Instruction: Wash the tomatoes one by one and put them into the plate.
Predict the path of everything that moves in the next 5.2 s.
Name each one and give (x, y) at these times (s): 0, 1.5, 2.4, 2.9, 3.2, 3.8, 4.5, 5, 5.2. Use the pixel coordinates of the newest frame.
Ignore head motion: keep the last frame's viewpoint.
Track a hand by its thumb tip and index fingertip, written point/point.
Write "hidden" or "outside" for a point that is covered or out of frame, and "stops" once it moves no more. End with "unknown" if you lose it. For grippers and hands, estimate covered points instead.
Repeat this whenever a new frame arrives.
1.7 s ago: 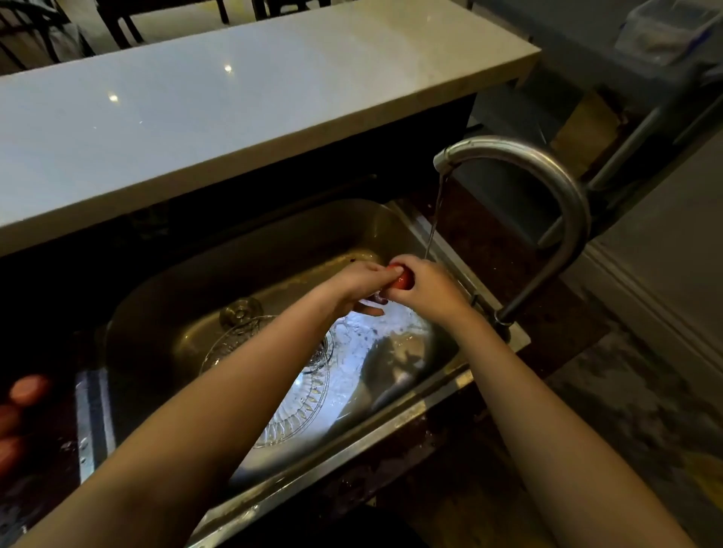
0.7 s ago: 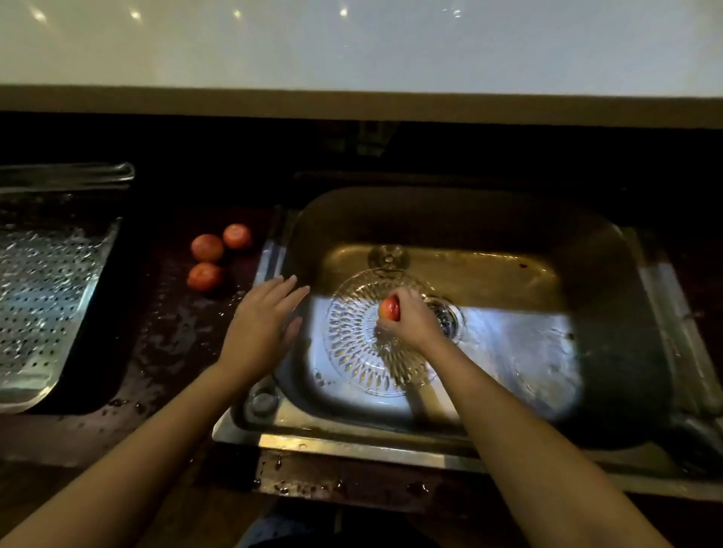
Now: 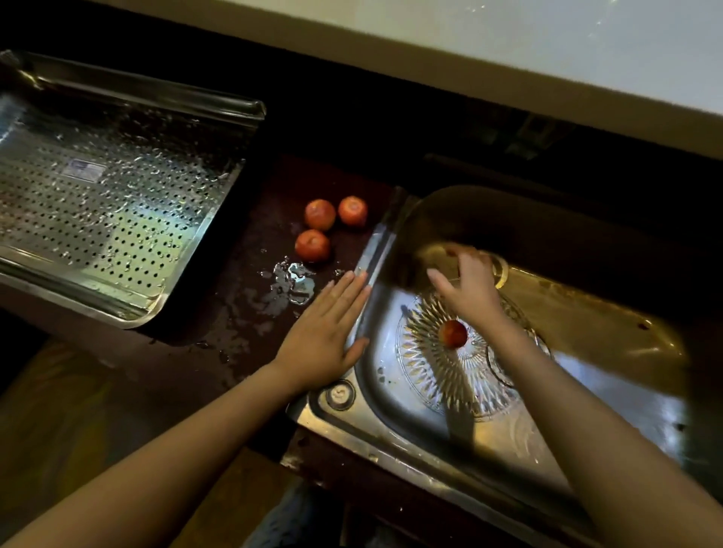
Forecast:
dark red tomato: (352, 210) outside outside outside outside outside outside outside outside
left hand: (367, 335)/(366, 287) outside outside outside outside outside outside outside outside
right hand: (429, 269)/(446, 247) outside outside outside outside outside outside outside outside

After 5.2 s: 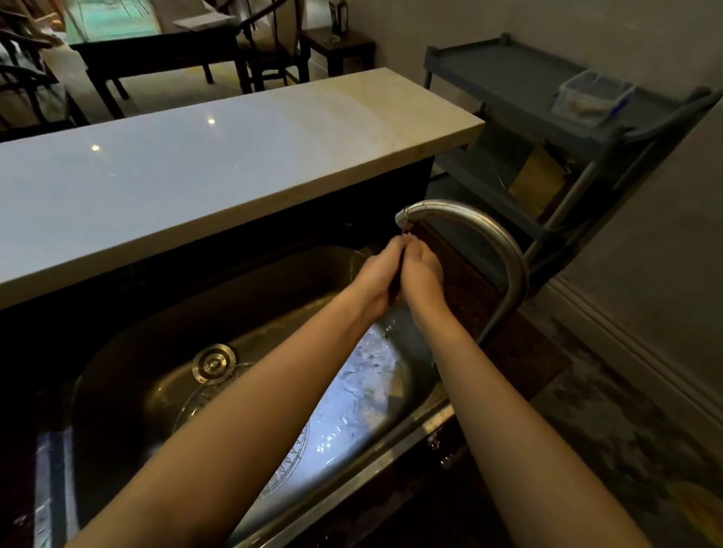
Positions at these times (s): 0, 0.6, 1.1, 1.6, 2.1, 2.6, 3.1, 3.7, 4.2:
dark red tomato: (389, 270) (388, 294) (368, 323) (302, 359) (235, 401) (233, 410) stops
red tomato: outside outside outside outside outside outside outside (166, 337) (393, 294)
left hand: (407, 235)/(421, 250) (388, 277)/(391, 294) (363, 311)/(367, 316) (233, 362)/(239, 353) (95, 525)/(95, 493) (90, 521)/(68, 481) (91, 518)/(68, 481) (126, 357)/(150, 352) (380, 286)/(386, 289)
right hand: (409, 238)/(395, 244) (379, 295)/(378, 277) (356, 332)/(360, 300) (294, 375)/(299, 344) (236, 415)/(232, 389) (66, 416)/(47, 396) outside (159, 358)/(152, 324) (407, 277)/(386, 272)

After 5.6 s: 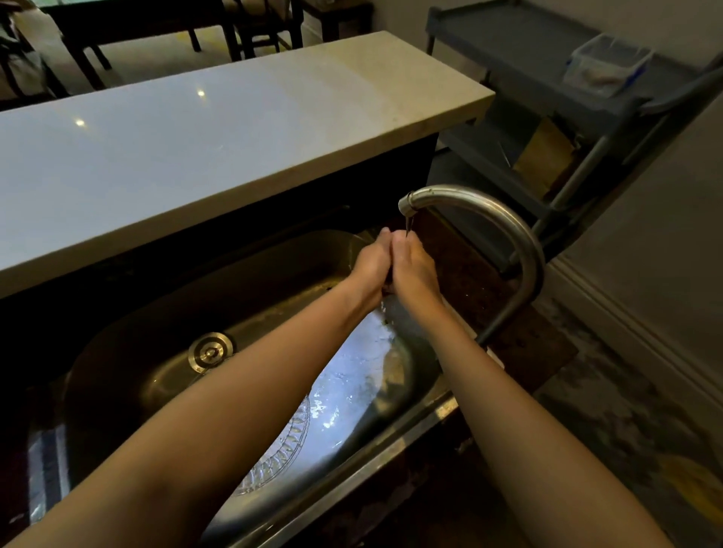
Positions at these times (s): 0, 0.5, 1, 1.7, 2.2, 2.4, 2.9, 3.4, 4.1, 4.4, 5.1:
red tomato: hidden (409, 258) (397, 257) (393, 264) (401, 255) (397, 253) (362, 306) (320, 354) (256, 424) (264, 430) (264, 430)
left hand: (387, 230)/(412, 242) (398, 242)/(418, 255) (405, 276)/(396, 231) (405, 282)/(403, 245) (401, 271)/(402, 231) (398, 270)/(399, 233) (365, 331)/(362, 296) (248, 378)/(248, 353) (79, 532)/(53, 503) (88, 536)/(53, 502) outside
right hand: (398, 231)/(386, 242) (416, 233)/(401, 244) (406, 237)/(389, 252) (399, 244)/(386, 252) (394, 251)/(395, 243) (394, 251)/(398, 236) (346, 313)/(358, 302) (306, 371)/(314, 348) (244, 443)/(249, 418) (202, 415)/(211, 388) outside

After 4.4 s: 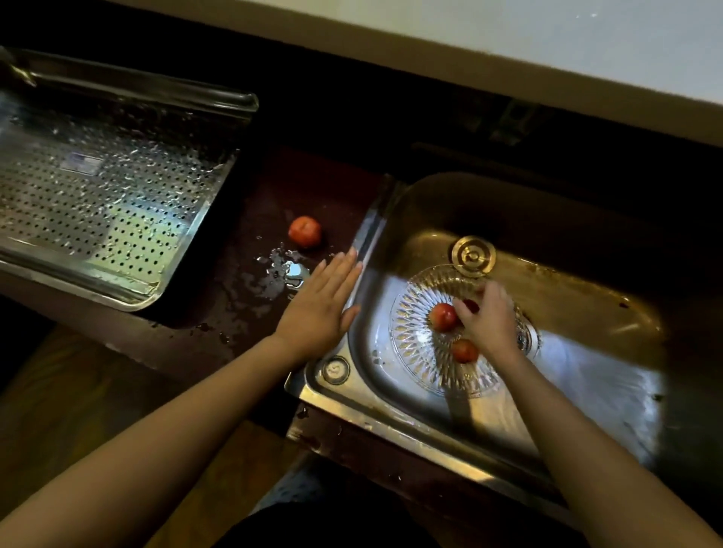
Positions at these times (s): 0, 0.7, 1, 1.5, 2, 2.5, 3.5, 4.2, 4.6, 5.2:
red tomato: (304, 232) (303, 228) (315, 221) (506, 205) outside outside outside outside outside outside
left hand: (356, 308)/(356, 267) (306, 249)/(295, 214) (318, 239)/(309, 206) (503, 240)/(498, 188) outside outside outside outside outside outside
right hand: (452, 302)/(471, 289) (308, 240)/(303, 204) (321, 233)/(317, 197) (531, 205)/(511, 184) outside outside outside outside outside outside

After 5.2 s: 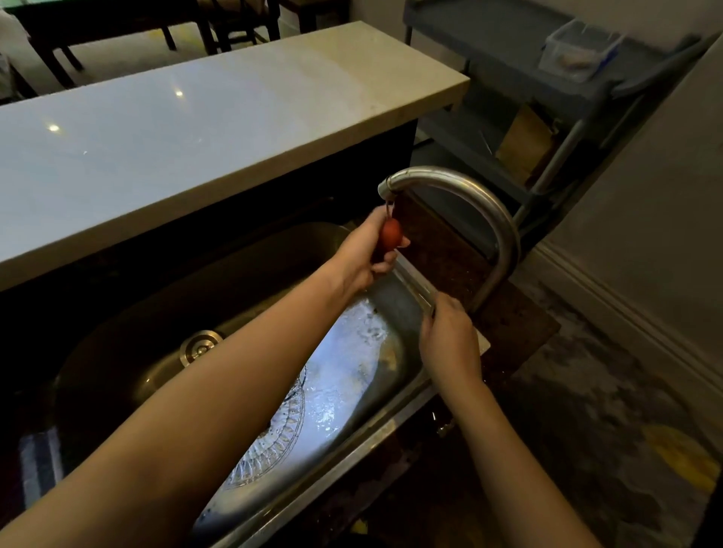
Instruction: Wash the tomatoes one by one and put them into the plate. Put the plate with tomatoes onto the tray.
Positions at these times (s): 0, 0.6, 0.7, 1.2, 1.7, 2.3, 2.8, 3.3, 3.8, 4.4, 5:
red tomato: (257, 423) (257, 423) (257, 423) (257, 423) (257, 423) (257, 423) (257, 423) (257, 423) (256, 413) (255, 399) (217, 356)
red tomato: (390, 234) (393, 246) (394, 246) (392, 250) (329, 303) (315, 342) (234, 381) (239, 401) (253, 400) (230, 375) (188, 338)
clear patterned glass plate: (238, 418) (238, 418) (238, 418) (238, 418) (238, 418) (238, 418) (238, 418) (238, 418) (239, 416) (230, 395) (190, 348)
metal faucet handle: (433, 310) (429, 318) (429, 319) (427, 327) (432, 327) stops
left hand: (393, 208)/(397, 228) (384, 223)/(405, 234) (386, 222)/(405, 234) (413, 245)/(405, 239) (346, 318)/(340, 304) (332, 344)/(327, 332) (251, 387)/(243, 371) (251, 402)/(246, 380) (267, 406)/(255, 384) (244, 372)/(233, 358) (200, 334)/(188, 319)
right hand: (428, 311)/(430, 290) (433, 312)/(425, 307) (433, 315)/(424, 309) (430, 321)/(422, 318) (436, 328)/(426, 321) (423, 339)/(427, 308) (375, 361)/(374, 330) (295, 396)/(299, 383) (286, 372)/(298, 382) (269, 336)/(271, 362) (198, 274)/(227, 291)

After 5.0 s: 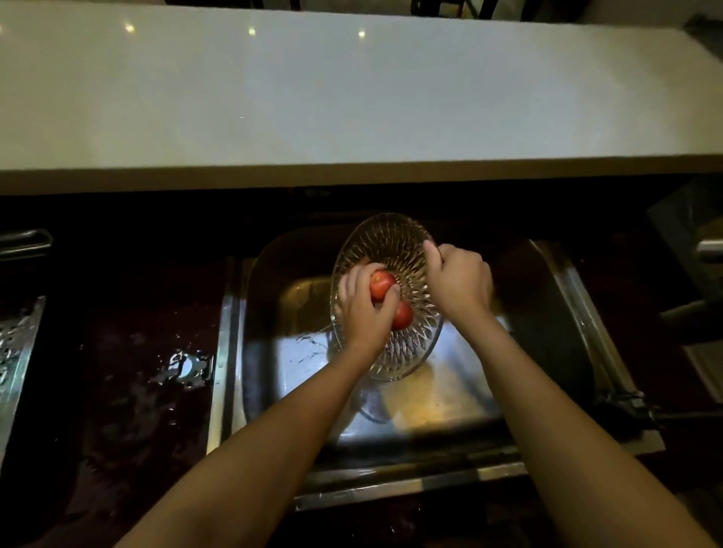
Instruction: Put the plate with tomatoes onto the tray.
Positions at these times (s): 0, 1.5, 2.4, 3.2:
red tomato: (400, 314) (331, 359) outside outside
red tomato: (381, 285) (330, 310) outside outside
clear patterned glass plate: (387, 297) (310, 333) outside outside
left hand: (395, 287)/(385, 267) (343, 321)/(338, 275) outside outside
right hand: (429, 236)/(435, 261) (405, 296)/(385, 333) outside outside

